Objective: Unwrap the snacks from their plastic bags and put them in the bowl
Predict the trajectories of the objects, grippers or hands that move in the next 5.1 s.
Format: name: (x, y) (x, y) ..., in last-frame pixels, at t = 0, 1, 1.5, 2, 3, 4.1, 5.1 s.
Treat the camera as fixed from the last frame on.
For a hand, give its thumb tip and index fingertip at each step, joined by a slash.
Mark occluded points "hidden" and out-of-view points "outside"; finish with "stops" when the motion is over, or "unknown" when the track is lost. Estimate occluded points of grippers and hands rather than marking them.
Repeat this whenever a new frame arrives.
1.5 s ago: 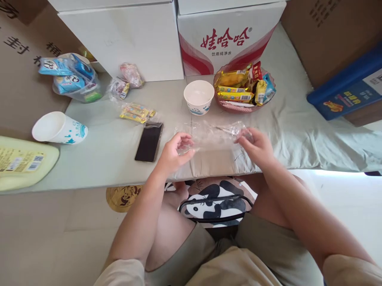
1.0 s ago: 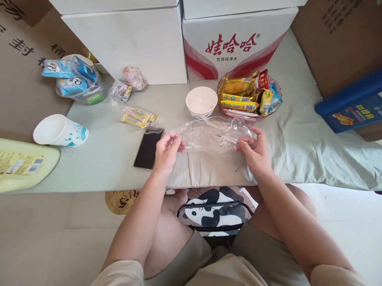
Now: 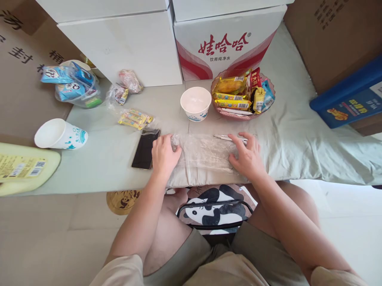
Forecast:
clear plastic bag: (204, 152) (209, 157) (211, 153) (212, 154) (211, 152) (215, 156) (220, 147)
left hand: (177, 146)/(174, 137) (197, 147)/(196, 139) (203, 146)/(201, 143) (194, 146)/(197, 146) (201, 148)/(194, 136) (193, 145)/(191, 153) (221, 145)/(220, 148)
right hand: (233, 154)/(228, 136) (217, 148)/(218, 149) (223, 144)/(220, 145) (232, 146)/(229, 144) (224, 144)/(226, 138) (236, 143)/(227, 152) (225, 146)/(226, 139)

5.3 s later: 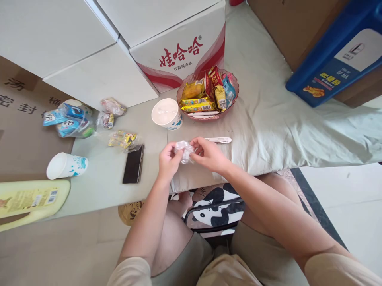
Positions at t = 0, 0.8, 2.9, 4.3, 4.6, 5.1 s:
clear plastic bag: (184, 151) (169, 112) hidden hidden hidden hidden
clear plastic bag: (122, 140) hidden (180, 159) (185, 152) (183, 150) (188, 152)
bunch of yellow snack bars: (122, 140) hidden (180, 153) (182, 152) (181, 148) (185, 151)
left hand: (182, 148)/(178, 148) (163, 109)/(162, 104) (179, 158)/(169, 151) (192, 174)/(189, 169) (190, 167)/(187, 166) (185, 174)/(184, 164)
right hand: (191, 155)/(190, 149) (200, 152)/(195, 154) (199, 158)/(195, 154) (190, 167)/(188, 165) (194, 168)/(186, 165) (186, 172)/(185, 174)

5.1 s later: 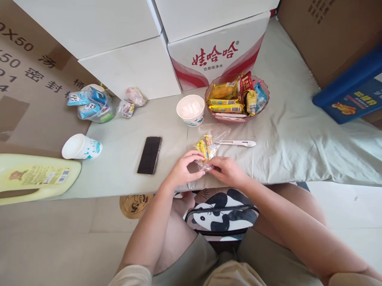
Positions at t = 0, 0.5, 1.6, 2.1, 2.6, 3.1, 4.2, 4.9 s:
clear plastic bag: (208, 149) (205, 147) (208, 146) (205, 145) (213, 152) (216, 153) (206, 150) (199, 144)
bunch of yellow snack bars: (206, 148) (204, 146) (207, 147) (204, 146) (212, 152) (216, 153) (206, 149) (199, 143)
left hand: (205, 171)/(204, 160) (206, 162)/(196, 145) (212, 160)/(201, 141) (214, 161)/(204, 144) (213, 169)/(209, 147) (225, 176)/(215, 149) (210, 161)/(202, 142) (204, 149)/(190, 134)
right hand: (206, 169)/(205, 170) (211, 159)/(207, 158) (212, 158)/(211, 153) (213, 159)/(209, 156) unknown

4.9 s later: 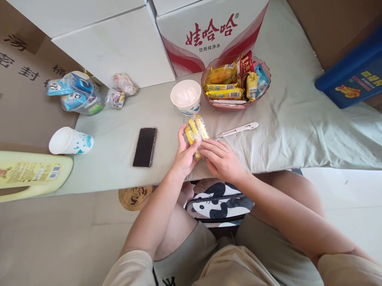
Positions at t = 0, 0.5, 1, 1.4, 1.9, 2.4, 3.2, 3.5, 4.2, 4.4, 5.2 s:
clear plastic bag: (196, 133) (194, 134) (179, 135) (186, 135) (187, 136) (181, 135) (207, 143) (210, 148) (202, 166) (206, 181) (175, 146)
bunch of yellow snack bars: (195, 133) (194, 133) (178, 135) (186, 135) (187, 136) (181, 135) (208, 140) (210, 143) (209, 150) (208, 149) (241, 134)
white utility knife: (239, 130) (239, 130) (228, 129) (206, 142) (207, 142) (205, 144) (234, 133) stops
left hand: (200, 139)/(186, 124) (201, 139)/(183, 123) (187, 136)/(183, 129) (196, 138)/(186, 131) (197, 139)/(188, 133) (188, 134)/(178, 127) (206, 152)/(202, 142) (192, 142)/(188, 143) (198, 155)/(193, 164) (203, 157)/(199, 162) (160, 143)/(161, 149)
right hand: (208, 158)/(196, 152) (211, 161)/(201, 162) (234, 134)/(232, 133) (212, 147)/(212, 156) (214, 148)/(207, 145) (212, 151)/(203, 148) (215, 151)/(211, 144) (240, 131)/(234, 127) (214, 153)/(218, 145) (205, 162)/(207, 140) (243, 136)/(229, 126)

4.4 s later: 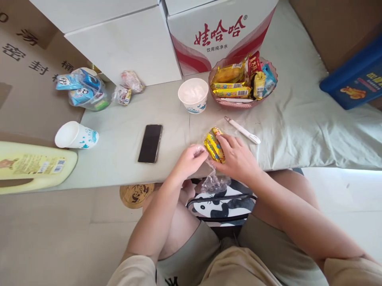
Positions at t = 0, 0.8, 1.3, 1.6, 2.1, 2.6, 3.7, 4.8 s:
clear plastic bag: (213, 176) (183, 140) (179, 142) (177, 144) (189, 156) (209, 147) (209, 155) (211, 148)
bunch of yellow snack bars: (214, 145) (250, 129) (231, 82) (231, 78) (231, 85) stops
left hand: (209, 153)/(205, 159) (168, 137)/(168, 144) (166, 134)/(167, 141) (164, 132)/(166, 142) (162, 132)/(165, 150) (184, 138)/(182, 137) (172, 142)/(169, 146) (189, 140)/(206, 139)
right hand: (210, 158)/(213, 137) (252, 131)/(237, 122) (231, 103)/(233, 84) (232, 99)/(230, 78) (205, 147)/(211, 117) (234, 144)/(245, 121) (241, 140)/(248, 144) (223, 142)/(228, 145)

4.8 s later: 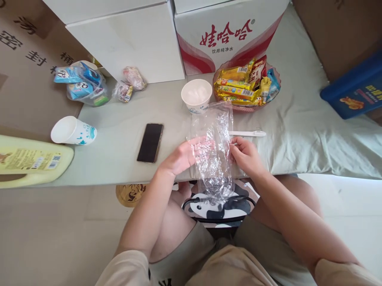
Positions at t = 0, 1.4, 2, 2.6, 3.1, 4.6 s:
clear plastic bag: (214, 151) (211, 152) (213, 158) (222, 144) (218, 147) hidden
left hand: (192, 143)/(208, 141) (202, 145)/(192, 130) (195, 146)/(196, 152) (205, 142)/(201, 140) (217, 140)/(216, 141) (196, 109)/(196, 111)
right hand: (225, 145)/(229, 148) (223, 151)/(223, 150) (237, 144)/(236, 158) (228, 146)/(234, 148) (222, 146)/(226, 138) (248, 118)/(246, 104)

